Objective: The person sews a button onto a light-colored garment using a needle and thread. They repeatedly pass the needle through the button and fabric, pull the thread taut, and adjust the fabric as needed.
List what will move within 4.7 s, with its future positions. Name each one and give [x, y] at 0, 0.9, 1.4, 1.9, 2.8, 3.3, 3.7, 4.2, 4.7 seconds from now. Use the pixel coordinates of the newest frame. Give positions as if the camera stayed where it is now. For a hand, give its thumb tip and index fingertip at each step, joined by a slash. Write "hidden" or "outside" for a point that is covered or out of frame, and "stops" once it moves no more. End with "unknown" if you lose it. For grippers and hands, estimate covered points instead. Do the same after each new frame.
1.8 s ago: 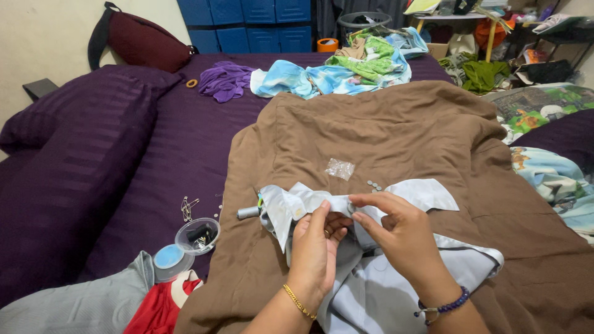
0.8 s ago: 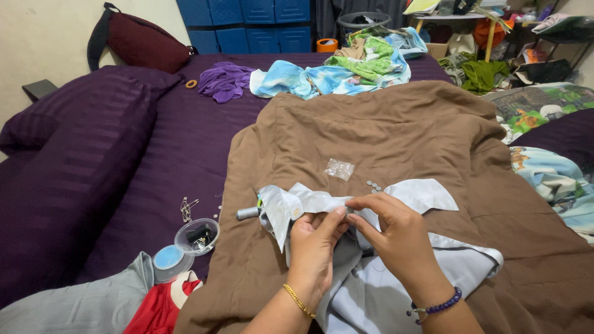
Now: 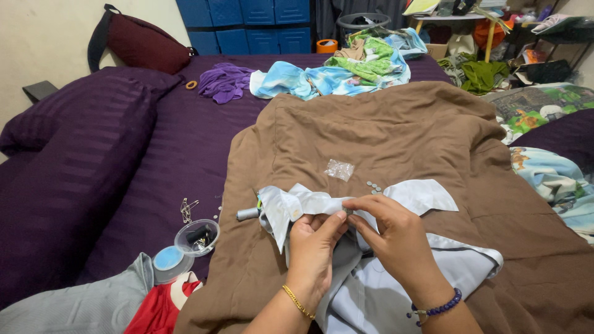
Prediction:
light gray-blue shirt: [367, 257] [369, 256] [366, 258] [368, 255] [370, 255] [368, 260] [368, 260] [368, 260] [364, 269]
sewing needle with thread: [346, 210] [384, 195] [343, 211] [413, 184] [437, 192] [368, 213] [344, 213] [332, 215] [319, 240]
left hand: [340, 212]/[334, 205] [329, 208]/[328, 205] [332, 208]/[332, 206] [320, 205]/[322, 206] [327, 202]/[334, 203] [360, 219]/[371, 208] [343, 222]/[345, 210] [326, 216]/[329, 210] [315, 243]/[319, 239]
right hand: [351, 219]/[347, 201] [394, 200]/[386, 191] [346, 222]/[347, 201] [431, 186]/[415, 174] [458, 200]/[444, 190] [377, 214]/[365, 193] [379, 228]/[368, 210] [370, 227]/[366, 218] [344, 258]/[350, 226]

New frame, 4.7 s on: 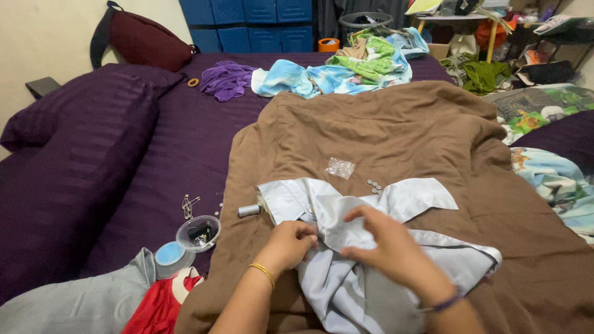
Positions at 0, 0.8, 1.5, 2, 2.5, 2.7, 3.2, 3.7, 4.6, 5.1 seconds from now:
light gray-blue shirt: [362, 264] [364, 252] [365, 251] [366, 251] [366, 250] [366, 250] [358, 253] [361, 250] stops
sewing needle with thread: [317, 236] [354, 209] [366, 207] [373, 203] [365, 199] [361, 201] [340, 216] [350, 193] [359, 197] [352, 197]
left hand: [314, 238]/[317, 235] [328, 191]/[328, 199] [311, 188]/[323, 190] [325, 191]/[335, 191] [350, 210]/[337, 197] [343, 206]/[333, 195] [333, 189]/[326, 184] [335, 180]/[327, 177] stops
right hand: [342, 253]/[348, 221] [356, 217]/[358, 205] [370, 214]/[370, 208] [377, 209]/[378, 201] [370, 203]/[373, 195] [369, 208]/[370, 199] [345, 222]/[354, 215] [351, 203]/[359, 185] [365, 208]/[364, 198] [361, 201]/[355, 195]

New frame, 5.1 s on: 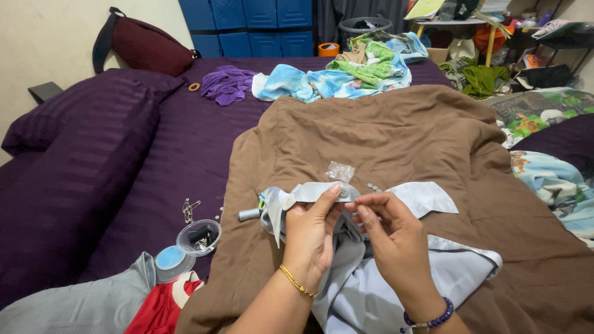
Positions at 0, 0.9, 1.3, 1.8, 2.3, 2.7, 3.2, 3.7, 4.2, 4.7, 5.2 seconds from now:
sewing needle with thread: [354, 204] [349, 207] [352, 206] [354, 205] [341, 216] [345, 213] [353, 210] [346, 211] [352, 209] [357, 208] [360, 206]
left hand: [334, 190]/[325, 186] [336, 192]/[330, 191] [339, 196]/[337, 196] [338, 196]/[339, 200] [331, 195]/[325, 194] [328, 193]/[320, 190] [331, 194]/[323, 190] [334, 194]/[324, 193] [338, 200]/[330, 196] [343, 200]/[338, 198] [347, 201]/[339, 199]
right hand: [363, 209]/[357, 203] [352, 211]/[354, 204] [355, 211]/[357, 203] [356, 209]/[357, 204] [344, 225]/[341, 214] [350, 227]/[343, 199] [355, 218]/[352, 195] [349, 217]/[349, 210] [354, 214]/[355, 207] [358, 214]/[358, 207] [359, 215]/[360, 206]

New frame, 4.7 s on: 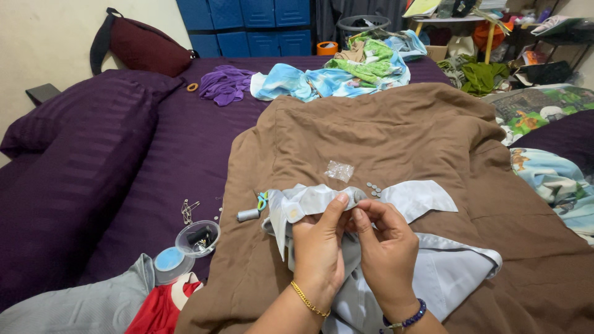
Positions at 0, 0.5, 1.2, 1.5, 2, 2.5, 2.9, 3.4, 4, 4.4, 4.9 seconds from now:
sewing needle with thread: [355, 206] [359, 204] [357, 205] [364, 197] [354, 203] [408, 163] [360, 203] [357, 203] [355, 199] stops
left hand: [341, 198]/[336, 196] [345, 199]/[337, 197] [345, 200]/[333, 195] [340, 199]/[329, 193] [345, 205]/[338, 198] [345, 207]/[337, 200] [344, 206]/[340, 197] [352, 215]/[341, 197] [346, 209]/[335, 197] stops
right hand: [357, 213]/[357, 205] [358, 213]/[358, 205] [358, 211]/[368, 201] [369, 207]/[370, 191] [364, 208]/[358, 204] [425, 156]/[419, 153] [371, 210]/[365, 203] [365, 209]/[359, 202] [366, 205]/[361, 198] [365, 207]/[360, 201] [364, 207]/[353, 194]

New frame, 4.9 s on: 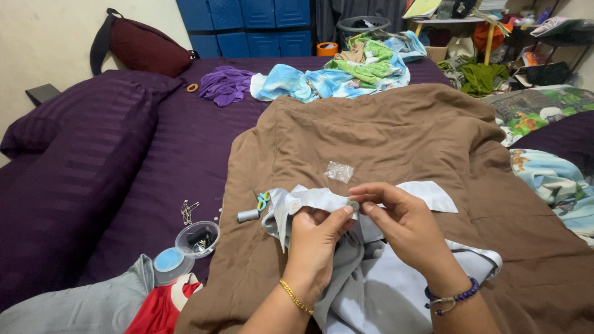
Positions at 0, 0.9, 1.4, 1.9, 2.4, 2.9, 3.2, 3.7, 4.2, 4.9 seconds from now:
sewing needle with thread: [355, 199] [377, 196] [372, 194] [395, 161] [468, 95] [556, 37] [495, 90] [341, 199] [374, 155] [409, 147]
left hand: [347, 208]/[336, 198] [342, 203]/[339, 200] [338, 201]/[342, 204] [329, 213]/[332, 202] [326, 216]/[327, 198] [328, 220]/[319, 187] [328, 215]/[321, 188] [331, 206]/[322, 184] [330, 192]/[313, 165] [329, 181]/[321, 174]
right hand: [366, 208]/[354, 195] [384, 208]/[383, 193] [379, 197]/[383, 191] [406, 162]/[410, 155] [476, 86]/[486, 84] [547, 61]/[552, 52] [499, 105]/[510, 90] [344, 203]/[349, 195] [380, 158]/[386, 152] [414, 148]/[426, 143]

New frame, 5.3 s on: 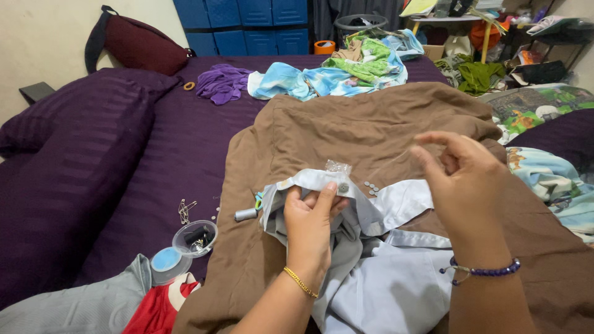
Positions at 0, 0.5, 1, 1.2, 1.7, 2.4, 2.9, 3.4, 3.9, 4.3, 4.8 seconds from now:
sewing needle with thread: [411, 146] [350, 189] [363, 179] [362, 183] stops
left hand: [332, 183]/[324, 178] [335, 188]/[328, 179] [342, 190]/[329, 180] stops
right hand: [414, 151]/[424, 139] [355, 197]/[357, 179] [379, 188]/[364, 166] [371, 185]/[369, 176] [369, 184]/[367, 176] stops

